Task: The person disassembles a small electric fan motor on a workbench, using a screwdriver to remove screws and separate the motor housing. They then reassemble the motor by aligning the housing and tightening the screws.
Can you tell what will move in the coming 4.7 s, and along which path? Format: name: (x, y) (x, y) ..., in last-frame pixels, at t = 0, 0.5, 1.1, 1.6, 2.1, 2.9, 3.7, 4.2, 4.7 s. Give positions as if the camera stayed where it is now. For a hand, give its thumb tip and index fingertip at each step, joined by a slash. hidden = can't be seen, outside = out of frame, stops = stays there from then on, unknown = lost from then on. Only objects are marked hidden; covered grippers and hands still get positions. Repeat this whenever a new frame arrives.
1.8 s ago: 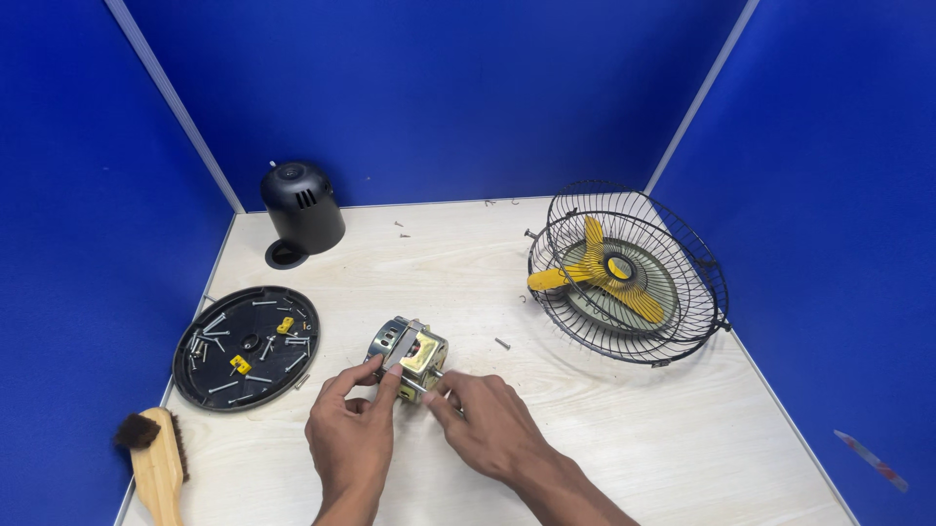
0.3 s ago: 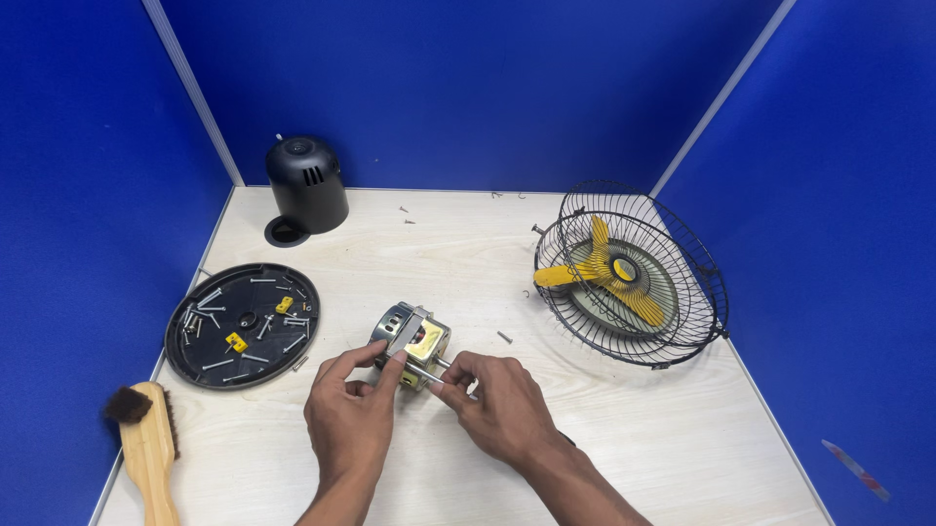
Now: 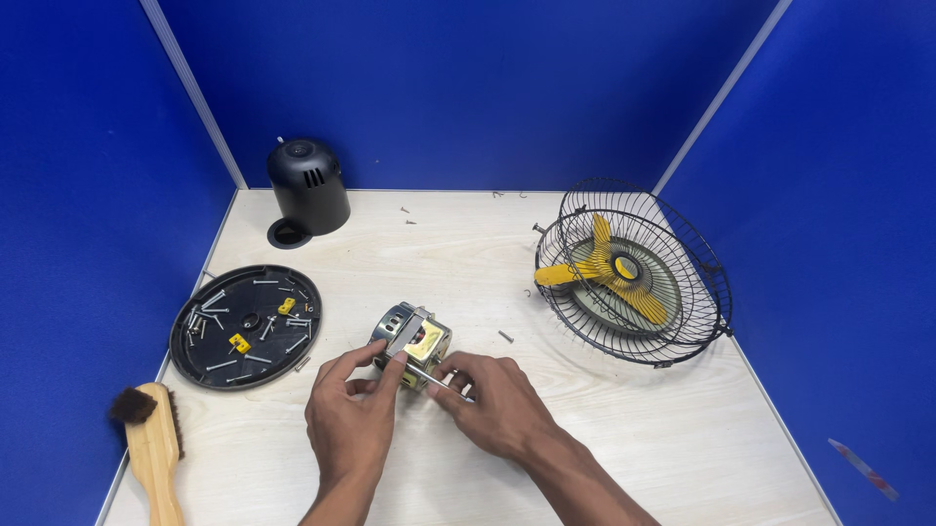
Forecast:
metal fan motor: (411, 342) (408, 338) (400, 325) stops
left hand: (404, 361)/(387, 351) (400, 357)/(381, 346) (408, 348)/(371, 337) (413, 344)/(373, 331) (419, 343)/(373, 338) (412, 340)/(375, 338) stops
right hand: (435, 397)/(440, 393) (475, 424)/(465, 392) (455, 415)/(460, 367) (460, 385)/(464, 377) (460, 405)/(480, 389) (459, 404)/(476, 387) (462, 396)/(469, 400) (461, 411)/(476, 394) (458, 405)/(469, 400)

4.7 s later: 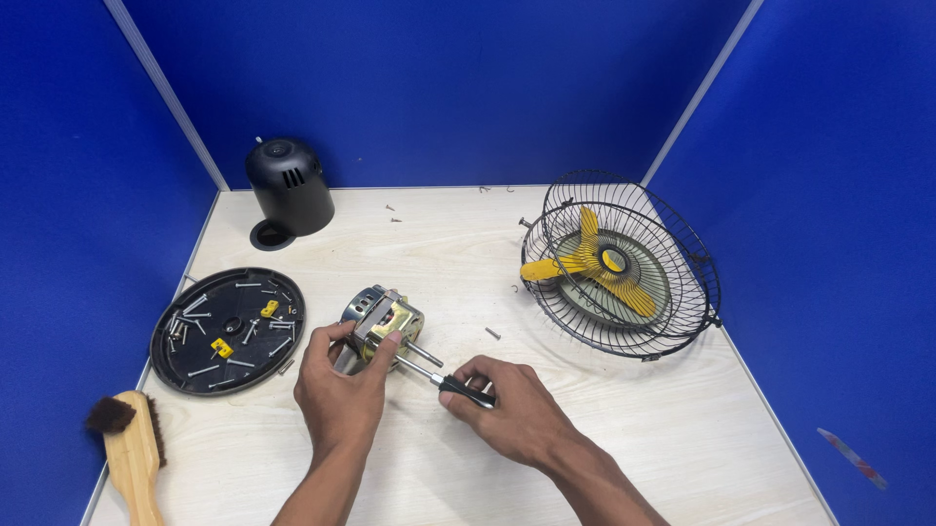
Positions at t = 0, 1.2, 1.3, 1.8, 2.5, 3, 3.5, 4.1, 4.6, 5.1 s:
right hand: (444, 404)/(457, 398) (446, 393)/(459, 402) (449, 390)/(461, 410) (444, 389)/(460, 411) (439, 407)/(461, 402) (443, 402)/(464, 398) (441, 402)/(461, 404) (439, 390)/(456, 418) (440, 387)/(455, 409) (442, 406)/(463, 396)

